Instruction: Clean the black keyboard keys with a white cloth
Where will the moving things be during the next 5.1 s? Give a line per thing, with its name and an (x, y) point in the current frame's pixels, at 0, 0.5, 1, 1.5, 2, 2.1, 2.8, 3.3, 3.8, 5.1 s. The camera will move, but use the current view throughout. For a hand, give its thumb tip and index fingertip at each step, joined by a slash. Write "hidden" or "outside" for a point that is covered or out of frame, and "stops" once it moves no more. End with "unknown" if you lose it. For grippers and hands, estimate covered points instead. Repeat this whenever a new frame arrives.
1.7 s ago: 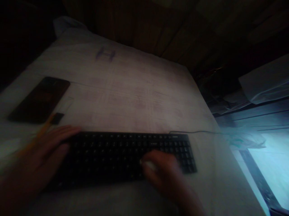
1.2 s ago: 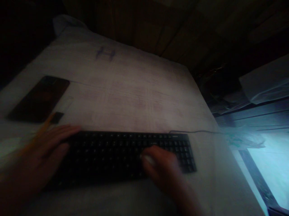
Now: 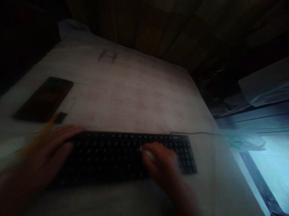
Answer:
white cloth: (149, 154) (147, 157) (147, 156) (148, 152) (145, 147) (145, 148) (149, 147) (154, 208) outside (146, 198)
left hand: (67, 143)/(80, 130) (67, 144)/(80, 130) (68, 144)/(81, 131) (68, 145)/(80, 131) (69, 144)/(81, 131) (69, 143)/(81, 131) (69, 143)/(80, 131) outside/(134, 181) outside (149, 209)/(135, 209)
right hand: (146, 151)/(141, 152) (146, 153)/(141, 155) (145, 154)/(141, 156) (145, 149)/(141, 149) (143, 144)/(138, 144) (142, 145)/(138, 145) (143, 144)/(139, 144) (148, 206)/(142, 206) outside (142, 201)/(138, 200)

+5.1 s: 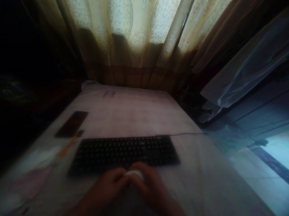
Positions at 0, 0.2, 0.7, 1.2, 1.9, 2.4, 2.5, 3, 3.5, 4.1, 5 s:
white cloth: (135, 174) (140, 173) (137, 177) (136, 175) (161, 154) (162, 148) (162, 144) (150, 135) (142, 139) stops
black keyboard: (126, 154) (126, 154) (126, 154) (126, 154) (132, 152) (140, 151) (139, 151) (136, 151) stops
left hand: (135, 176)/(129, 186) (137, 177)/(134, 185) (132, 171)/(128, 183) (117, 172)/(116, 186) (90, 149)/(86, 142) unknown
right hand: (131, 175)/(129, 175) (135, 173)/(133, 175) (134, 176)/(129, 175) (132, 173)/(128, 178) (156, 151)/(153, 153) (157, 145)/(155, 148) (157, 141)/(156, 143) (145, 134)/(143, 134) (139, 137)/(137, 139) (138, 139)/(137, 141) (140, 141)/(137, 141)

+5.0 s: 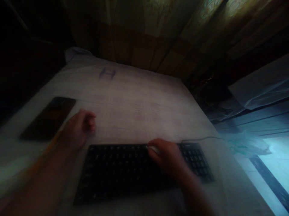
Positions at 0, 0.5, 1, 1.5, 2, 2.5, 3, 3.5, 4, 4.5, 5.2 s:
white cloth: (154, 149) (153, 149) (154, 150) (153, 148) (153, 148) (152, 149) (152, 148) (149, 149) (149, 151) (149, 152) (148, 147)
right hand: (150, 149)/(147, 148) (149, 147)/(146, 147) (150, 149)/(146, 149) (151, 148)/(148, 146) (150, 147)/(147, 148) (148, 147)/(145, 149) (146, 147)/(143, 148) (146, 148)/(142, 148) (145, 150)/(142, 150) (145, 150)/(141, 150) (143, 145)/(140, 146)

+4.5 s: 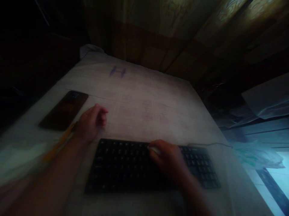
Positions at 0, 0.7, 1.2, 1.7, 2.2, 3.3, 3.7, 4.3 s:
white cloth: (155, 151) (156, 146) (151, 148) (150, 147) (150, 147) (143, 150) stops
left hand: (101, 102)/(105, 112) (101, 103)/(105, 112) (101, 104)/(105, 112) (101, 103)/(106, 112) (102, 104)/(106, 113) (119, 114)/(123, 123) stops
right hand: (152, 149)/(148, 148) (152, 143)/(148, 144) (147, 147)/(143, 145) (146, 146)/(142, 145) (147, 146)/(143, 145) (140, 148)/(136, 148) stops

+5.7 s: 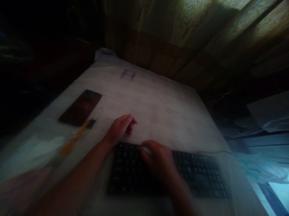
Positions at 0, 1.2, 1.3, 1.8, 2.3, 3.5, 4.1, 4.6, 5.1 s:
white cloth: (147, 150) (141, 148) (142, 148) (135, 152) (129, 148) (122, 160) (130, 156) (132, 159) (136, 158)
left hand: (134, 115)/(135, 124) (134, 115)/(135, 124) (134, 115)/(136, 124) (134, 114)/(135, 123) (106, 97)/(114, 108) (109, 98)/(117, 109) stops
right hand: (144, 149)/(140, 148) (138, 148)/(135, 148) (138, 147)/(135, 147) (133, 151)/(129, 150) (127, 148)/(124, 147) (122, 158)/(119, 160) (127, 155)/(124, 154) (130, 157)/(126, 158) (132, 155)/(129, 153)

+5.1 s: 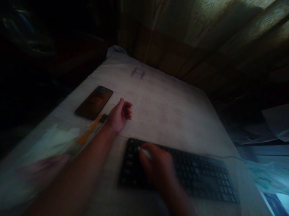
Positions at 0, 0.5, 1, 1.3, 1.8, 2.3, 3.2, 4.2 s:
white cloth: (146, 154) (145, 158) (166, 160) (175, 159) (181, 159) (187, 165) (177, 171) (164, 202)
left hand: (124, 94)/(130, 105) (125, 94)/(130, 106) (156, 131)/(155, 128) (171, 153)/(170, 145) (176, 144)/(168, 151) (178, 152)/(169, 159) (179, 157)/(162, 170) (164, 194)/(152, 199)
right hand: (142, 151)/(139, 149) (142, 155)/(138, 156) (159, 147)/(156, 152) (169, 144)/(167, 150) (176, 144)/(173, 150) (175, 153)/(173, 154) (178, 174)/(165, 171) (161, 200)/(153, 193)

